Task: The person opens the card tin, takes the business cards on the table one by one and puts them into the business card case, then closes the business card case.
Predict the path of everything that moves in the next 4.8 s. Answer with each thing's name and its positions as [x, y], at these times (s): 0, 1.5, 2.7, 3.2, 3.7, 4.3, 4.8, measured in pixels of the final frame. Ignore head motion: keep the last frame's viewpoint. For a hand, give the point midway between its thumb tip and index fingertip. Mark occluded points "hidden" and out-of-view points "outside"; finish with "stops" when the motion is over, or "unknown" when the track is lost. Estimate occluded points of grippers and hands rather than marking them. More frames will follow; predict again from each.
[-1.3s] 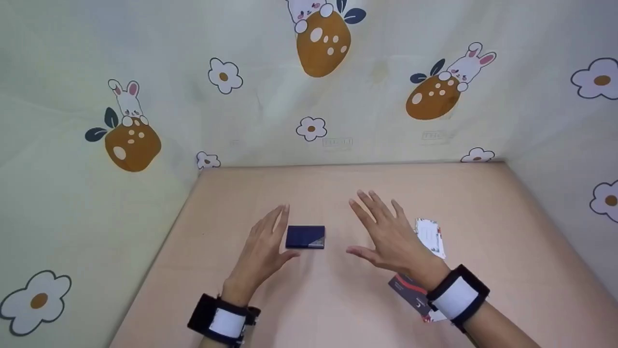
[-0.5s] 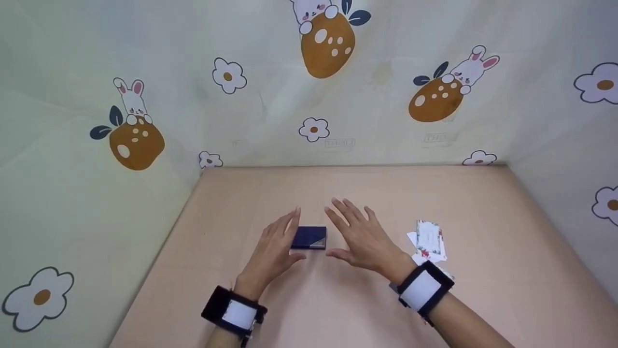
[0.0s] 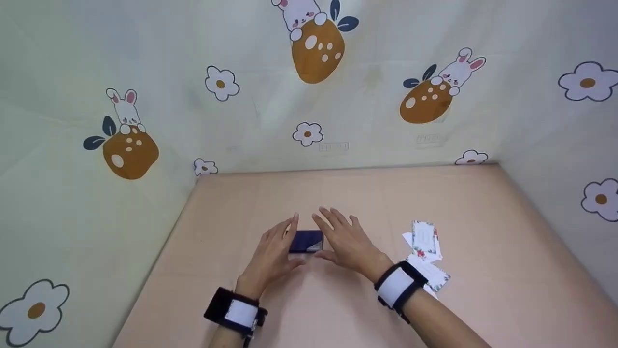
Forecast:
left hand: [297, 241] [291, 245] [288, 244] [289, 243] [285, 238] [288, 225] [288, 221]
right hand: [312, 238] [301, 245] [301, 245] [300, 243] [301, 236] [304, 222] [309, 221]

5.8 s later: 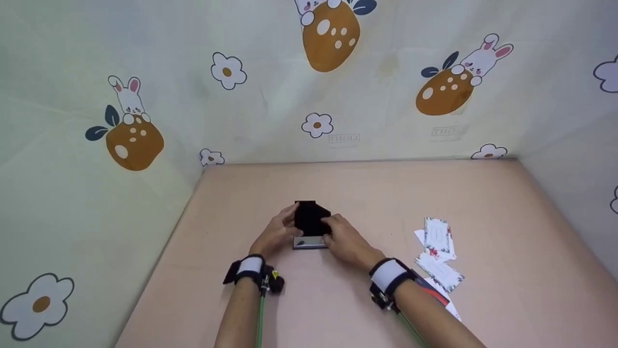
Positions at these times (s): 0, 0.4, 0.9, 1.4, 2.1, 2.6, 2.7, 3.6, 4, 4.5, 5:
right hand: [320, 229] [342, 233] [386, 239] [418, 240] [432, 239] [431, 239] [431, 241] [436, 249] stops

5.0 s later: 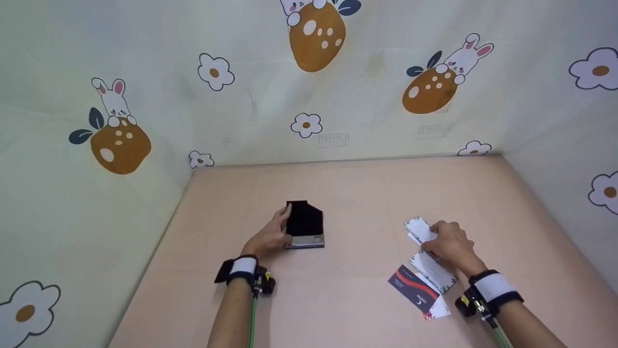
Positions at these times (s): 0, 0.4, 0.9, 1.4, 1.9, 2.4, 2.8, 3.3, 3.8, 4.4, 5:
white card with green floral border: [421, 231] [420, 229] [418, 232] [416, 233] [410, 233] [410, 236] [407, 235] [397, 226] [382, 217] [360, 205] [339, 208]
right hand: [424, 242] [421, 246] [420, 245] [419, 249] [410, 250] [413, 243] [411, 241] [402, 235] [387, 222] [364, 211] [343, 212]

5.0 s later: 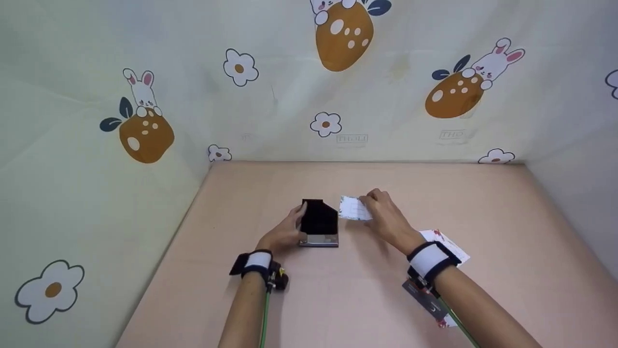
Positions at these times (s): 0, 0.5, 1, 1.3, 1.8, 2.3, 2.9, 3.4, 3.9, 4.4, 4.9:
white card with green floral border: [355, 209] [334, 209] [323, 214] [320, 216] [317, 220] [316, 222] [315, 227] [313, 233] [314, 232] [319, 231] [319, 231]
right hand: [359, 213] [338, 213] [325, 217] [321, 222] [319, 224] [319, 229] [322, 235] [322, 243] [324, 237] [348, 231] [371, 229]

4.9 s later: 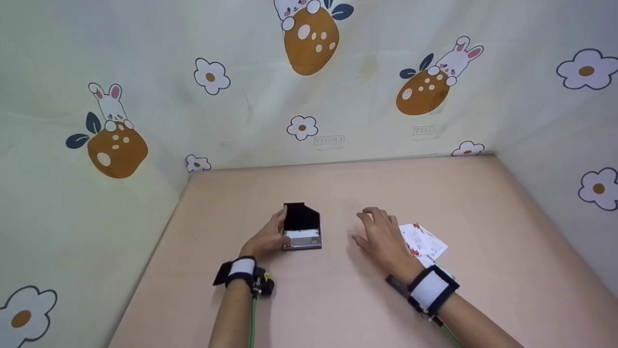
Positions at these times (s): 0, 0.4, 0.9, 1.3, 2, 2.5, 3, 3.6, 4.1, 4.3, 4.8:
dark card with red stripe: [398, 285] [398, 285] [398, 285] [398, 285] [411, 284] [408, 283] [407, 284] [397, 281] [388, 279] stops
right hand: [352, 228] [367, 234] [381, 248] [391, 266] [403, 287] [406, 291] [407, 291] [397, 282] [384, 282] [383, 280] [390, 277]

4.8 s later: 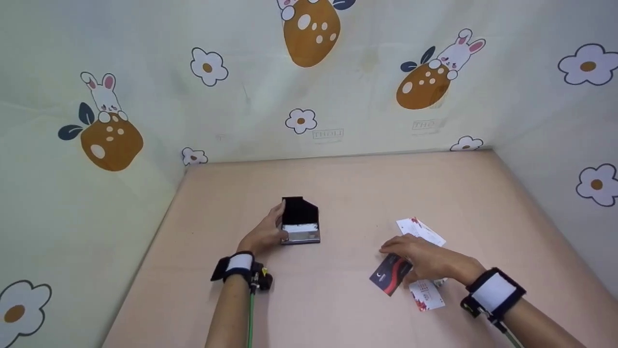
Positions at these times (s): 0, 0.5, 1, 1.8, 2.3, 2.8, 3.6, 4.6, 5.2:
dark card with red stripe: [391, 274] [390, 273] [384, 275] [381, 270] [366, 260] [339, 243] [316, 223] [298, 218] [296, 220]
right hand: [389, 272] [388, 270] [384, 277] [380, 273] [365, 262] [341, 247] [321, 228] [305, 222] [301, 222]

